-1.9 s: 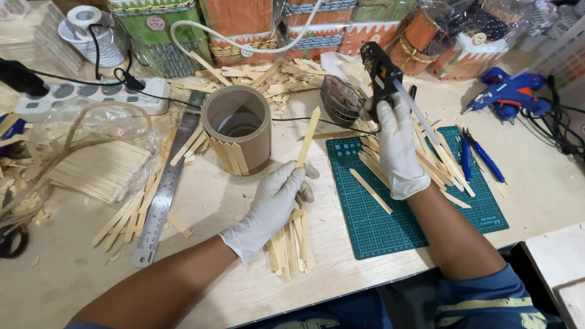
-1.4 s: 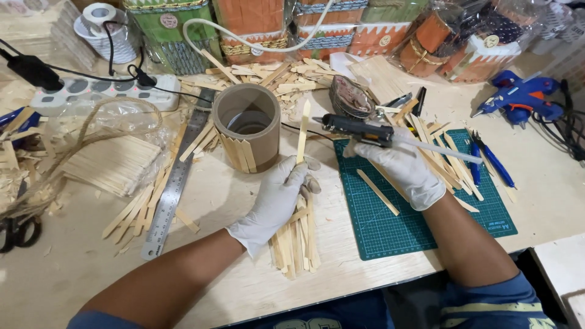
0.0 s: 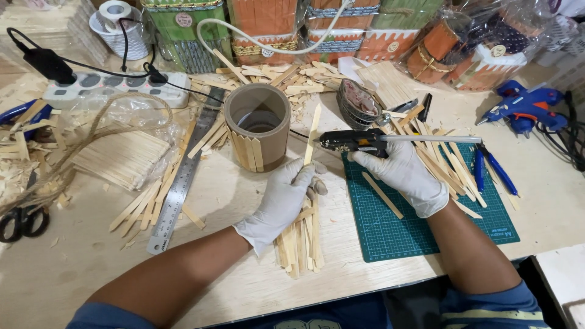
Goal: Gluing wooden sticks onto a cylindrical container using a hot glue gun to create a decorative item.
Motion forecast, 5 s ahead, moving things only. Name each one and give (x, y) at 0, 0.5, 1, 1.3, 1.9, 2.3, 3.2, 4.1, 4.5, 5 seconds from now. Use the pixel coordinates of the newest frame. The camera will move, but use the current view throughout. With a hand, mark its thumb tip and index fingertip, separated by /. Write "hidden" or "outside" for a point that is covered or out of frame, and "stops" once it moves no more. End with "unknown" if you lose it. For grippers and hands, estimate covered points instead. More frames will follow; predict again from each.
black hot glue gun: (355, 142) (355, 142) (356, 140) (356, 140) (354, 141) (352, 142) (349, 141) (365, 96) stops
pointed wooden stick: (312, 136) (313, 136) (313, 136) (314, 136) (312, 138) (310, 141) (308, 148) (330, 147) (318, 138) (341, 148)
left hand: (314, 165)/(324, 168) (314, 166)/(324, 167) (314, 166)/(324, 168) (314, 165)/(325, 167) (315, 163)/(323, 164) (315, 169)/(323, 170) (316, 172)/(325, 171) (323, 180)/(335, 184) (315, 171)/(329, 176) (337, 181)/(343, 196)
right hand: (351, 149)/(353, 146) (352, 149)/(354, 146) (352, 148)/(353, 145) (352, 148)/(353, 145) (347, 150)/(347, 139) (347, 152)/(348, 142) (338, 142)/(350, 152) (373, 122)/(380, 97) (374, 125)/(384, 95) (335, 182)/(327, 165)

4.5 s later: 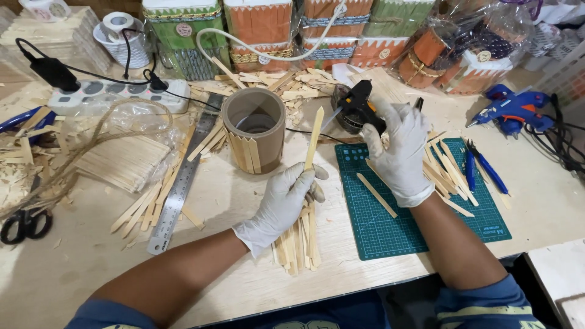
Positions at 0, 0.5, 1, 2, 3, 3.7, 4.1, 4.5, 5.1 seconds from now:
brown cardboard cylinder: (253, 131) (253, 131) (253, 131) (267, 132) (299, 147) stops
pointed wooden stick: (314, 140) (335, 149) (358, 142) (341, 132) (313, 154) stops
left hand: (311, 171)/(324, 176) (332, 181)/(338, 194) (339, 191)/(338, 192) (252, 156)/(256, 125) (296, 170)/(296, 145) (304, 160)/(293, 140) (306, 153)/(289, 150) (305, 148)/(291, 148) (305, 151)/(295, 139)
right hand: (366, 126)/(375, 97) (331, 182)/(323, 165) (343, 158)/(340, 150) (331, 161)/(339, 141) (327, 170)/(327, 158) stops

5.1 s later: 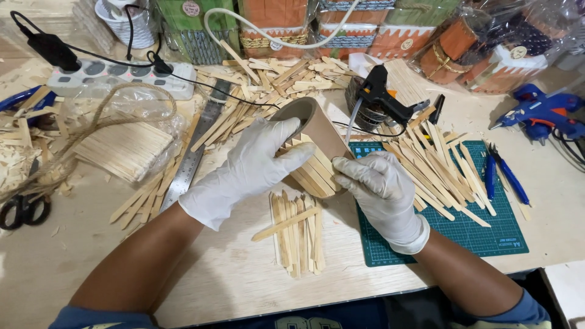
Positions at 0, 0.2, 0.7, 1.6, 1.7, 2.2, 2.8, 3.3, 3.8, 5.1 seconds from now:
brown cardboard cylinder: (310, 145) (308, 144) (310, 145) (311, 147) (310, 147) (307, 148) (306, 145) (307, 146) (285, 122) (280, 121)
pointed wooden stick: (321, 156) (321, 155) (321, 158) (317, 166) (317, 165) (313, 162) (307, 156) (308, 157) (269, 149) (268, 145)
left hand: (316, 150)/(305, 136) (318, 146)/(306, 126) (321, 151)/(313, 126) (327, 161)/(315, 144) (326, 161)/(314, 144) (321, 158)/(306, 134) (308, 147)/(302, 125) (307, 150)/(299, 136) (265, 146)/(268, 130) (293, 184)/(265, 129)
right hand: (335, 172)/(336, 161) (339, 168)/(338, 156) (333, 176)/(341, 167) (333, 208)/(326, 176) (329, 206)/(325, 170) (338, 202)/(339, 181) (345, 191)/(342, 187) (338, 199)/(331, 185) (368, 183)/(391, 176) (314, 182)/(330, 129)

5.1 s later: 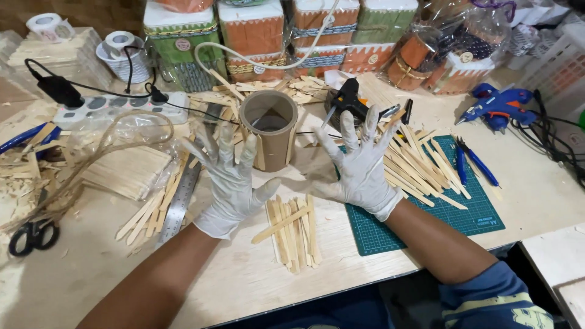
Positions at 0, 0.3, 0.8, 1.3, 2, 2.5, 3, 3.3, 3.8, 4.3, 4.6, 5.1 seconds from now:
pointed wooden stick: (313, 228) (313, 228) (313, 228) (313, 228) (313, 228) (313, 228) (313, 228) (313, 228) (313, 228) (313, 228) (313, 228) (316, 203)
left hand: (285, 182)/(257, 134) (285, 179)/(260, 136) (266, 161)/(251, 169) (234, 141)/(244, 171) (144, 119)/(195, 96) (157, 117)/(201, 97) (153, 118)/(202, 102) (124, 115)/(174, 92) (142, 119)/(166, 108) (301, 210)/(303, 182) (303, 206)/(306, 178) (305, 202)/(303, 191)
right hand: (304, 180)/(312, 130) (303, 186)/(307, 137) (333, 177)/(339, 178) (341, 171)/(356, 188) (355, 139)/(365, 168) (355, 138)/(365, 168) (354, 136)/(363, 167) (353, 140)/(358, 166) (347, 139)/(351, 167) (314, 188)/(323, 182) (312, 198)/(313, 192) (329, 177)/(329, 178)

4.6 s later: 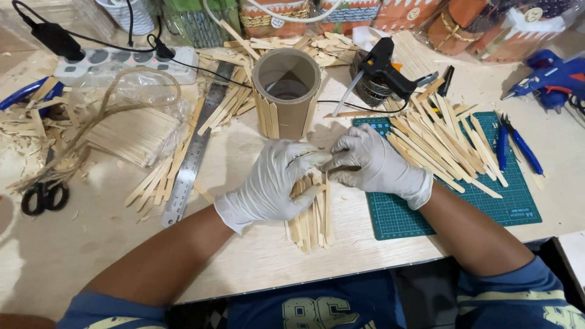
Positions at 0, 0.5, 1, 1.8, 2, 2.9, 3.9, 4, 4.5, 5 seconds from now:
black hot glue gun: (382, 65) (382, 65) (382, 65) (382, 65) (382, 65) (375, 61) (407, 128) (389, 141) (362, 145) (361, 143)
pointed wooden stick: (328, 207) (332, 182) (331, 154) (336, 147) (338, 151) (326, 137) (320, 122) stops
left hand: (318, 186)/(324, 156) (320, 182)/(319, 169) (320, 177)/(316, 166) (317, 173)/(315, 158) (318, 170)/(312, 165) (293, 157)/(311, 140) (302, 147)/(304, 141) stops
right hand: (328, 176)/(329, 169) (349, 155)/(349, 155) (347, 137)/(350, 139) (385, 95)/(385, 92) (401, 84)/(398, 75) (374, 92)/(398, 65) (380, 130)/(382, 135) (373, 153)/(369, 146) (353, 157)/(356, 150) (355, 152)/(362, 150)

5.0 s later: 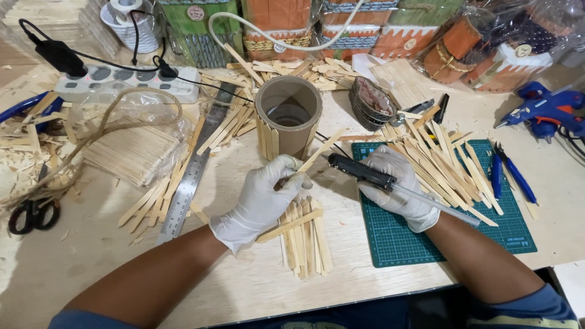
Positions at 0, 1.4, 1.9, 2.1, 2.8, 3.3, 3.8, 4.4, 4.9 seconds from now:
black hot glue gun: (361, 171) (360, 172) (355, 176) (348, 180) (347, 177) (376, 153) (378, 144) (417, 106) (391, 91)
pointed wooden stick: (321, 151) (320, 152) (315, 154) (314, 153) (311, 154) (318, 159) (322, 165) (332, 170) (332, 162)
left hand: (303, 176)/(304, 170) (304, 180)/(307, 175) (301, 180)/(304, 177) (297, 180)/(301, 178) (292, 179)/(295, 177) (302, 187)/(299, 184) (305, 187)/(303, 189) (312, 191)/(311, 194) (313, 192)/(312, 189)
right hand: (356, 179)/(362, 178) (354, 180)/(366, 182) (345, 185)/(353, 173) (351, 178)/(352, 168) (369, 173)/(353, 154) (361, 170)/(365, 173) (376, 148)/(374, 182) (416, 117)/(403, 124) (394, 112)/(412, 84)

